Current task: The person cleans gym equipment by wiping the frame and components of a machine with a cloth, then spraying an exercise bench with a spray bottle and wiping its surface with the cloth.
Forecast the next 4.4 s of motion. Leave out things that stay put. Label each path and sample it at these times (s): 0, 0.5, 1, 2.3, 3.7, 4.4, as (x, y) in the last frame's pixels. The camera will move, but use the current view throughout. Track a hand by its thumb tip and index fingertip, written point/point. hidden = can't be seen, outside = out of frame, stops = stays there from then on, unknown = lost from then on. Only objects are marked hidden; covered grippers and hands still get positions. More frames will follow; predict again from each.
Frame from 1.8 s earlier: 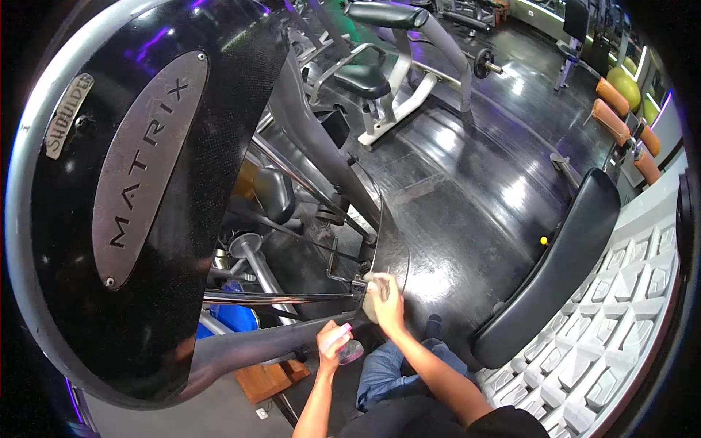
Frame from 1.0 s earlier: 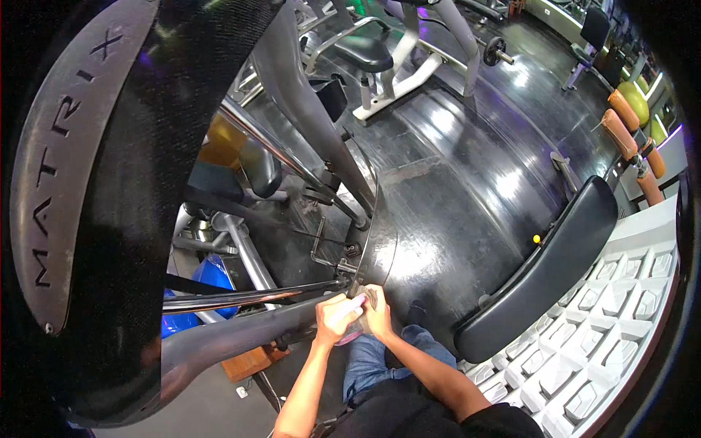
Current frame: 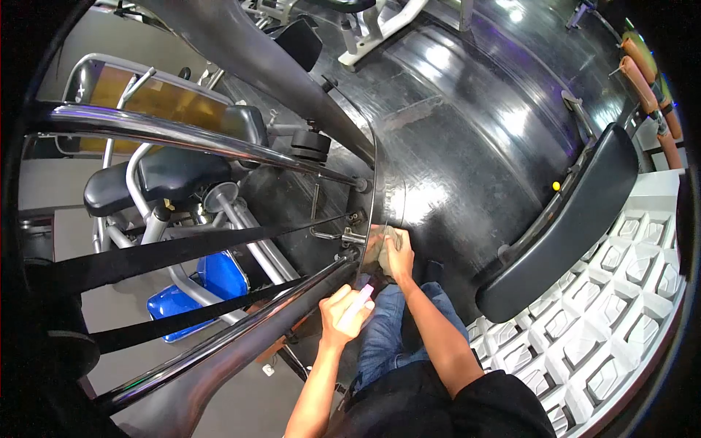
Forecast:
clear pink spray bottle: (358, 307) (358, 306) (359, 306) (360, 315) (356, 322) (359, 328)
beige cleaning cloth: (388, 250) (387, 255) (383, 273) (391, 236) (383, 255) (375, 268)
right hand: (387, 235)/(395, 230) (388, 238)/(395, 234) (383, 259)/(389, 255) (388, 219)/(397, 211) (376, 250)/(385, 238) (368, 269)/(365, 252)

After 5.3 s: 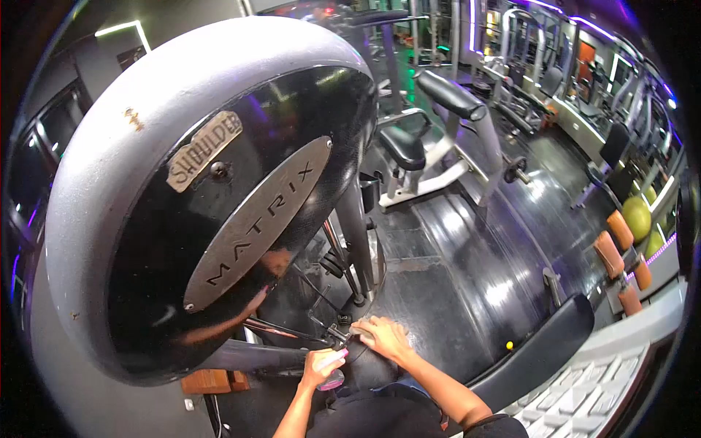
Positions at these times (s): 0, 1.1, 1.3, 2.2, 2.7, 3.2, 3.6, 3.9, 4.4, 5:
clear pink spray bottle: (332, 372) (353, 352) (353, 355) (356, 350) (357, 348) stops
beige cleaning cloth: (361, 331) (377, 318) (371, 343) (382, 314) (374, 333) (372, 334) (382, 318) (368, 342) (381, 320) (378, 326)
left hand: (343, 358)/(342, 352) (355, 331)/(355, 323) (353, 330)/(354, 324) (360, 332)/(358, 324) stops
right hand: (361, 335)/(356, 320) (373, 306)/(379, 298) (366, 329)/(369, 321) (382, 299)/(384, 295) (375, 317)/(379, 314) (372, 322)/(378, 315) (381, 304)/(386, 302) (369, 329)/(373, 325) (381, 305)/(385, 304) (378, 311)/(380, 309)

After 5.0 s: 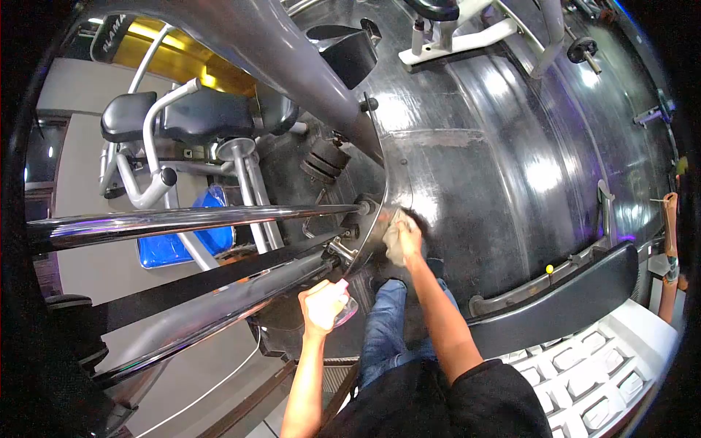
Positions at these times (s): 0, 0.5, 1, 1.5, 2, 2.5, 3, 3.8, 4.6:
clear pink spray bottle: (344, 307) (344, 308) (343, 307) (344, 307) (343, 310) (341, 314) (340, 315) (375, 271) (375, 241)
beige cleaning cloth: (395, 238) (378, 266) (395, 226) (392, 237) (368, 266) (391, 214) (390, 203) (407, 194) (397, 198)
left hand: (347, 295)/(344, 282) (347, 294)/(345, 282) (348, 292)/(345, 280) (348, 291)/(346, 279) (349, 291)/(345, 277) (350, 291)/(347, 279) (349, 290)/(345, 276) (378, 260)/(368, 246) (383, 233)/(381, 229)
right hand: (395, 218)/(399, 213) (381, 245)/(385, 236) (398, 208)/(400, 198) (393, 216)/(398, 204) (369, 268)/(361, 251) (387, 220)/(380, 203) (389, 208)/(382, 192) (402, 178)/(404, 164) (393, 183)/(398, 170)

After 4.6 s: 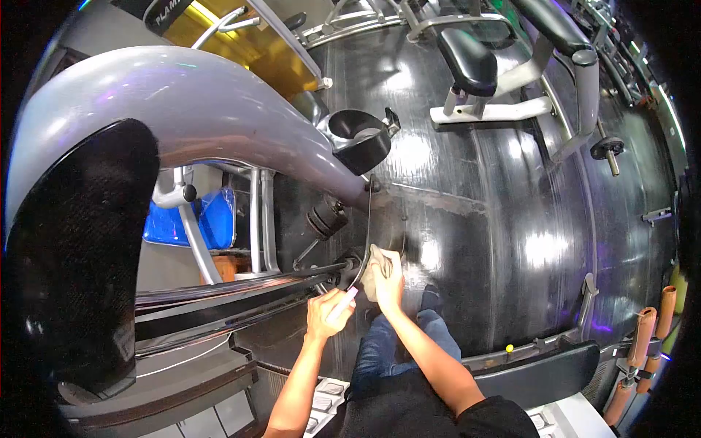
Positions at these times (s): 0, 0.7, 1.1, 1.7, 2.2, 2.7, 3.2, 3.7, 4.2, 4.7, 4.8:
beige cleaning cloth: (372, 274) (380, 270) (382, 285) (378, 293) (388, 270) (387, 278) (387, 271) (390, 244) (386, 280) (378, 283) (377, 285)
right hand: (373, 261)/(381, 250) (380, 259)/(387, 251) (380, 269)/(386, 265) (379, 276)/(384, 272) (389, 254)/(393, 250) (387, 262)/(391, 259) (387, 255)/(394, 249) (389, 229)/(393, 222) (384, 261)/(390, 254) (376, 266)/(386, 255) (374, 270)/(384, 259)

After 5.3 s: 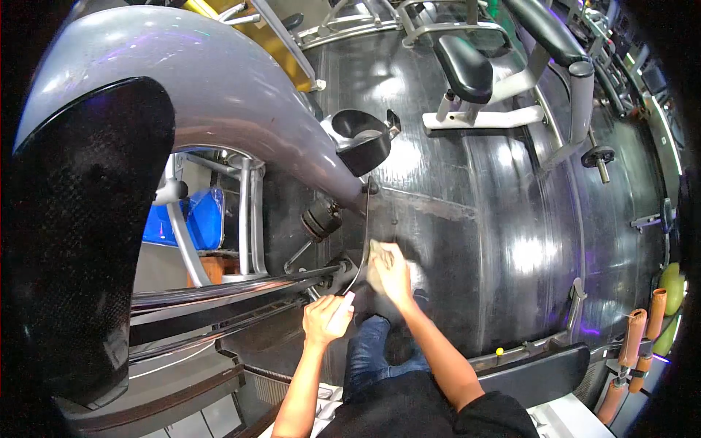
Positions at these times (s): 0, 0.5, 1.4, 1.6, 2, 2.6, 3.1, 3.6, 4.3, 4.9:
clear pink spray bottle: (343, 310) (343, 309) (337, 315) (338, 316) (362, 288) (366, 279) stops
beige cleaning cloth: (377, 266) (379, 245) (368, 273) (374, 261) (373, 238) (379, 252) (381, 245) (385, 224) (387, 233) (388, 241)
left hand: (352, 305)/(345, 301) (352, 304)/(346, 299) (348, 313)/(347, 300) (346, 309)/(345, 302) (363, 273)/(362, 273) (373, 263)/(369, 268) (371, 267)/(366, 268) stops
right hand: (374, 254)/(381, 243) (377, 235)/(382, 221) (366, 273)/(360, 259) (370, 262)/(361, 250) (375, 240)/(370, 224) (374, 242)/(377, 233) (376, 236)/(379, 226) (381, 215)/(386, 207) (384, 220)/(387, 213) (384, 227)/(388, 220)

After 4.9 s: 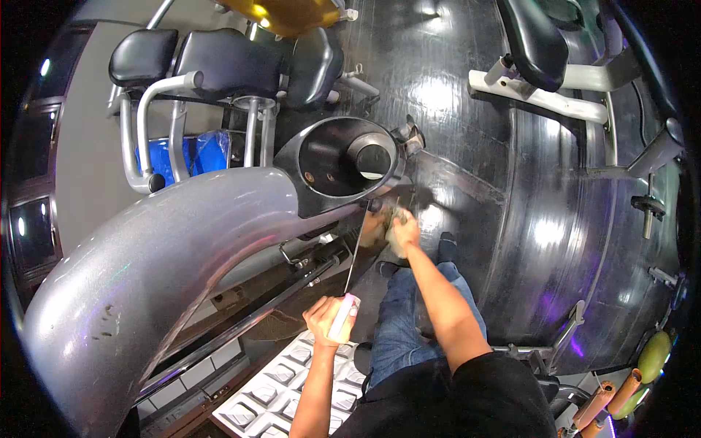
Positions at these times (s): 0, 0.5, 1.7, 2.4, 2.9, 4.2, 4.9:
beige cleaning cloth: (395, 231) (389, 247) (384, 223) (376, 246) (387, 195) (391, 195) (394, 294)
right hand: (394, 216)/(400, 206) (389, 235)/(396, 222) (383, 215)/(392, 194) (376, 232)/(386, 217) (383, 199)/(390, 186) (388, 195)/(389, 179) (389, 287)/(381, 266)

